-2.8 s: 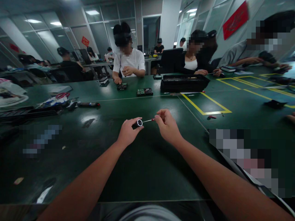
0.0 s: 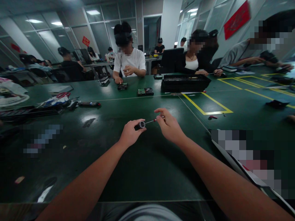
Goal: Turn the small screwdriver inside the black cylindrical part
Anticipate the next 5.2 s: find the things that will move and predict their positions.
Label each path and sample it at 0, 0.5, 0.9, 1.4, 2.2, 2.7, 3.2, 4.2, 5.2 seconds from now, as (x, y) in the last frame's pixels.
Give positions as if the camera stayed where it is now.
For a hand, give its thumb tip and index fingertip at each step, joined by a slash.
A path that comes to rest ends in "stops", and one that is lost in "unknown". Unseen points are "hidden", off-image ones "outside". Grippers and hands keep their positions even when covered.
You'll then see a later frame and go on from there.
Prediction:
right hand: (157, 116)/(154, 113) (157, 115)/(157, 115) (164, 109)/(162, 116) (160, 111)/(159, 117) (159, 115)/(157, 117) (159, 114)/(158, 115) (160, 113)/(159, 115) (158, 112)/(158, 116) (159, 115)/(157, 114)

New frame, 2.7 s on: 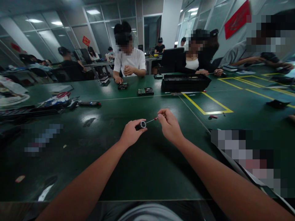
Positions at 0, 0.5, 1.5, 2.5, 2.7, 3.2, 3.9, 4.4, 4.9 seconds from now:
right hand: (159, 114)/(157, 115) (160, 112)/(159, 114) (158, 112)/(158, 116) (159, 114)/(157, 113) (164, 110)/(163, 115) (161, 111)/(158, 115) (159, 110)/(158, 115) (158, 112)/(157, 114) (158, 114)/(156, 115)

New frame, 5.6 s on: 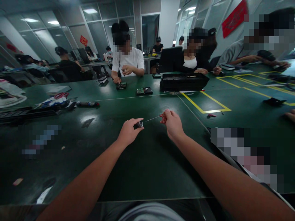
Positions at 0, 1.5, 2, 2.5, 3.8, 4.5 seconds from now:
left hand: (142, 127)/(143, 118) (145, 129)/(145, 119) (145, 130)/(146, 119) (145, 130)/(146, 120) (140, 126)/(142, 119) (144, 131)/(143, 130)
right hand: (164, 108)/(162, 114) (160, 111)/(159, 113) stops

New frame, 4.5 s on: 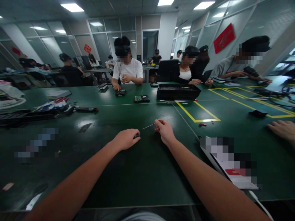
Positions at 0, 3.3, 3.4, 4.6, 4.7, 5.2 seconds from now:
black cylindrical part with silver rim: (136, 136) hidden (43, 146) (137, 129) stops

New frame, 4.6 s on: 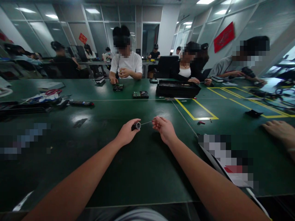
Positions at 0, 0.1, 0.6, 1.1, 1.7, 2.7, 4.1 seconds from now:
left hand: (139, 130)/(141, 122) (139, 130)/(142, 122) (139, 129)/(141, 121) (139, 129)/(141, 121) (139, 129)/(142, 122) (139, 128)/(143, 122) (148, 134)/(148, 132)
right hand: (155, 116)/(154, 119) (153, 117)/(153, 119) (153, 117)/(153, 120) (150, 123)/(149, 123) (151, 122)/(149, 118) (157, 115)/(157, 119) (158, 115)/(159, 118)

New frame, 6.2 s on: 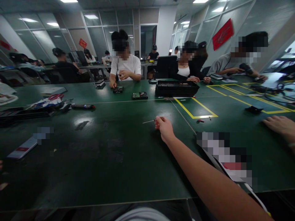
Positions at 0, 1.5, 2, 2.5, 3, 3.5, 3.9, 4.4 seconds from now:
black cylindrical part with silver rim: hidden hidden hidden (39, 145) (128, 121) (133, 124) (135, 125) (135, 126)
small red-handled screwdriver: (153, 121) (153, 121) (153, 121) (152, 121) (153, 126) (149, 120) (148, 122) (148, 124)
right hand: (155, 116)/(156, 119) (155, 116)/(155, 120) (155, 116)/(155, 120) (154, 116)/(155, 119) (155, 114)/(155, 120) (155, 114)/(153, 118) (151, 117)/(150, 120) (147, 123)/(147, 121)

